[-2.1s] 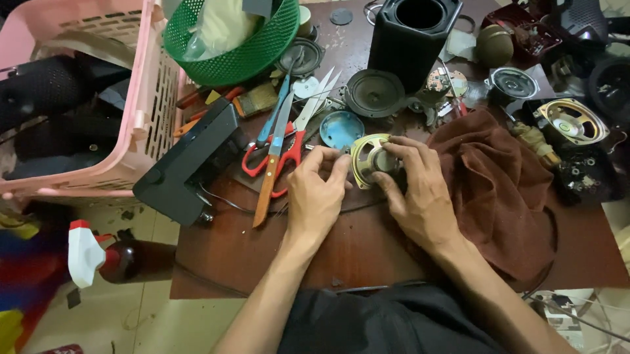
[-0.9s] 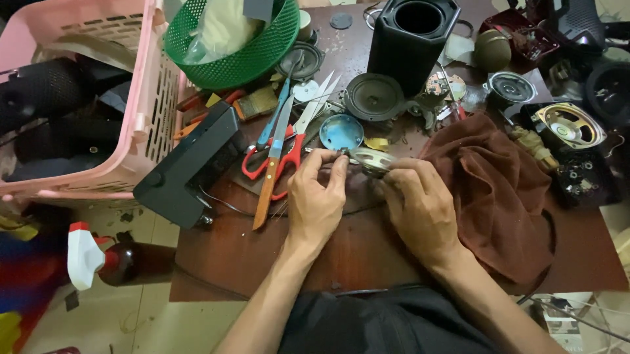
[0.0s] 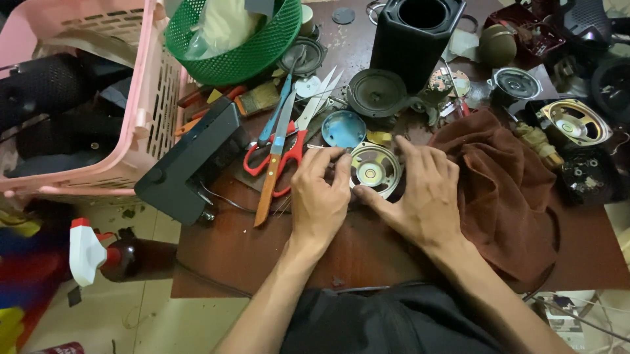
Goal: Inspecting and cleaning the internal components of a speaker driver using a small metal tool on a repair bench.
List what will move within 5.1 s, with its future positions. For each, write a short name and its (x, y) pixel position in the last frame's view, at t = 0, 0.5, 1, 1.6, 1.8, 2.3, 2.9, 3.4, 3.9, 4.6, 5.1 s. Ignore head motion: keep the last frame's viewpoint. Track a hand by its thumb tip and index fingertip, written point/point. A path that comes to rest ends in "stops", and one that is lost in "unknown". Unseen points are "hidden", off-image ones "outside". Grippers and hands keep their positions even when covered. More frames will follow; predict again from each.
small brass-framed speaker driver: (373, 171) (372, 177) (374, 175) (374, 176) (374, 176) (375, 176) (375, 175) (378, 174) (377, 179) stops
left hand: (346, 157)/(346, 156) (362, 168)/(359, 163) (367, 173)/(364, 172) (375, 178)/(368, 179) (372, 174)/(367, 174) (374, 174)/(368, 175) (373, 171)/(367, 171) (372, 170)/(367, 173) (370, 175)/(361, 174) (364, 181)/(362, 178) (365, 181)/(361, 180)
right hand: (362, 192)/(399, 136) (358, 206)/(382, 151) (372, 206)/(381, 149) (374, 201)/(383, 152) (373, 199)/(383, 151) (372, 195)/(384, 152) (364, 202)/(381, 150) (366, 195)/(389, 154) (361, 201)/(389, 157) (367, 211)/(382, 151) (364, 215)/(392, 170)

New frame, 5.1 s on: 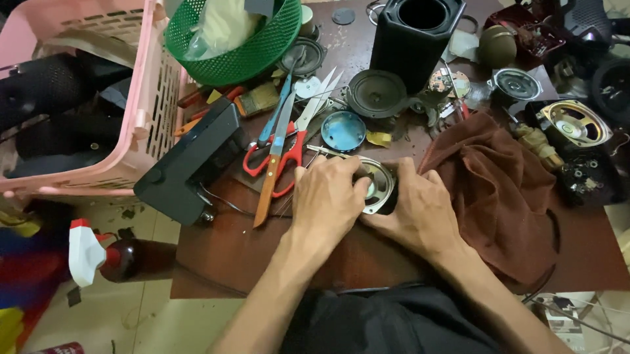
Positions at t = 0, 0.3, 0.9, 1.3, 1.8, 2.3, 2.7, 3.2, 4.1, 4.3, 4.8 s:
right hand: (363, 216)/(391, 171) (359, 215)/(378, 159) (360, 220)/(384, 171) (359, 219)/(385, 172) (362, 217)/(385, 171) (368, 214)/(385, 171) (365, 219)/(385, 171) (369, 216)/(384, 169) stops

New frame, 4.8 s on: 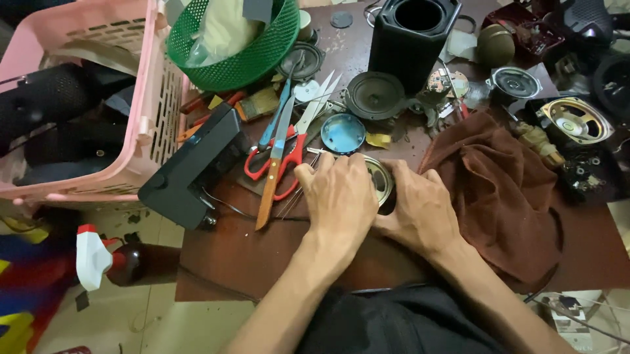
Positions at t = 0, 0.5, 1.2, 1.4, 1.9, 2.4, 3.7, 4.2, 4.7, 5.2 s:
small brass-framed speaker driver: (377, 182) (377, 183) (376, 183) (377, 182) (377, 181) (376, 183) (375, 181) (376, 180) (378, 171) (384, 167)
right hand: (371, 212)/(382, 166) (370, 207)/(382, 165) (367, 213)/(381, 165) (368, 216)/(381, 165) (368, 213)/(381, 165) (363, 216)/(381, 162) (364, 212)/(375, 157) (366, 208)/(376, 158) (370, 200)/(394, 133) (378, 198)/(399, 130)

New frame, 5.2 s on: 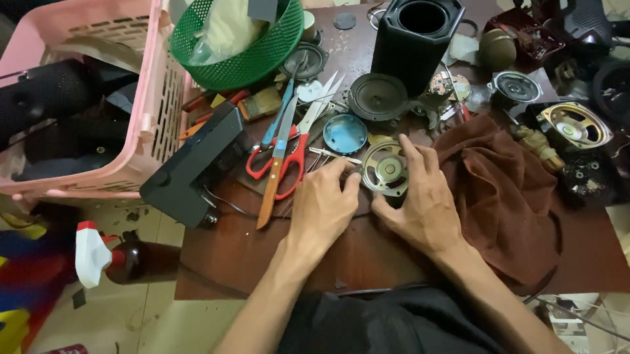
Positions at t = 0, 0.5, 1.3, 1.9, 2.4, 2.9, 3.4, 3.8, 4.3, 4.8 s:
razor blade: hidden hidden (356, 167) (363, 173) (358, 167) (360, 167) (366, 175) (359, 168) stops

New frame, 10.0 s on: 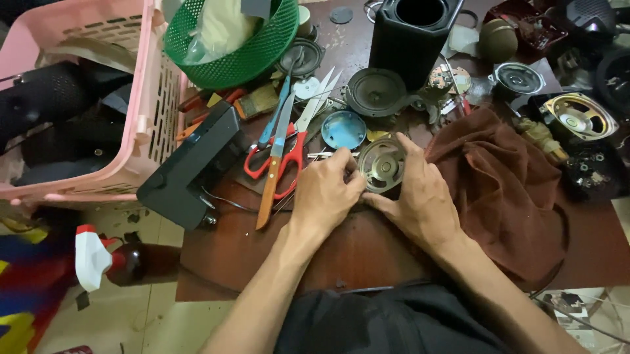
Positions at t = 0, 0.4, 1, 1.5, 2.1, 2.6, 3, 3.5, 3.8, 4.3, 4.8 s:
razor blade: (360, 170) (360, 166) (360, 165) (361, 172) (357, 165) (356, 168) (360, 176) (354, 165) (340, 179) stops
thin metal tweezers: (331, 154) (331, 154) (331, 154) (331, 154) (331, 154) (331, 154) (331, 154) (331, 154) (331, 154) (331, 154) (348, 144)
left hand: (357, 174)/(353, 172) (355, 169)/(352, 168) (356, 170)/(353, 168) (356, 175)/(354, 173) (354, 171)/(353, 170) (353, 174)/(354, 173) (356, 179)/(358, 181) (352, 172)/(350, 167) (353, 178)/(342, 177) (318, 176)/(308, 165) (328, 149)/(322, 149)
right hand: (366, 199)/(400, 133) (365, 200)/(401, 135) (364, 197)/(401, 133) (366, 200)/(401, 135) (364, 198)/(401, 134) (365, 197)/(402, 133) (367, 199)/(402, 135) (359, 197)/(404, 128) (364, 187)/(416, 127) stops

